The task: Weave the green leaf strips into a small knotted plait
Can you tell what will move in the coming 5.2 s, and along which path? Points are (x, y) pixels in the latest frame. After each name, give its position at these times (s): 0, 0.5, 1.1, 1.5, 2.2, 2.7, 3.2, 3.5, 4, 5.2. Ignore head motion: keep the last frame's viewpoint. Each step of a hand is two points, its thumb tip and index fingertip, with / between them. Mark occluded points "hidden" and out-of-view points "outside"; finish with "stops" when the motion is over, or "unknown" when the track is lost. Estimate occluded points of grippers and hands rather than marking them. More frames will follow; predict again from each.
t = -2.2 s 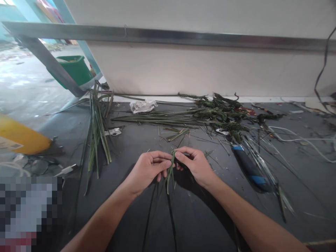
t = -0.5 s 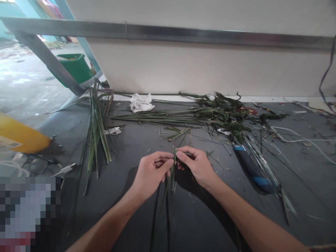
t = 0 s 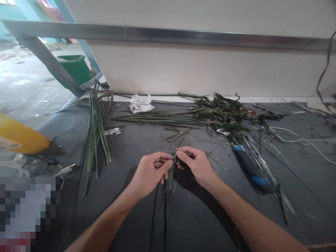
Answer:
left hand: (174, 161)/(175, 161) (175, 161)/(173, 158) (175, 163)/(174, 161) (176, 163)/(175, 161) (176, 160)/(173, 159) (175, 158)/(171, 159) (177, 164)/(171, 162) (177, 162)/(173, 162) (177, 162)/(174, 162) (175, 160)/(173, 171)

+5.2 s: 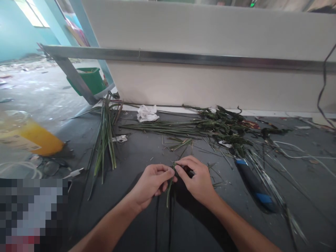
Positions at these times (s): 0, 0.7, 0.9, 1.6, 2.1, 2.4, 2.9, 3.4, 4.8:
left hand: (178, 169)/(176, 180) (176, 172)/(175, 176) (177, 172)/(177, 175) (175, 173)/(177, 168) (173, 172)/(174, 166) (174, 172)/(176, 165) (179, 174)/(179, 163) (178, 174)/(178, 162) (179, 172)/(175, 180)

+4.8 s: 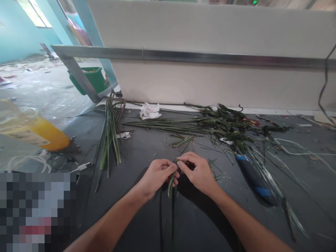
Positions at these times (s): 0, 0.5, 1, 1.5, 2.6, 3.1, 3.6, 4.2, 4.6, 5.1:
green leaf strip plait: (175, 168) (175, 166) (179, 163) (180, 163) (179, 165) (179, 166) (179, 168) (181, 171) stops
left hand: (181, 165)/(178, 173) (181, 167)/(178, 171) (180, 164)/(179, 172) (178, 162)/(179, 166) (175, 161)/(178, 163) (176, 163)/(180, 166) (158, 164)/(165, 155) (158, 160)/(167, 157) (161, 163)/(170, 159) (161, 163)/(172, 158)
right hand: (179, 163)/(176, 163) (180, 163)/(175, 163) (182, 161)/(177, 162) (184, 159)/(180, 161) (180, 164)/(177, 164) (181, 165)/(178, 165) (181, 167)/(181, 168) stops

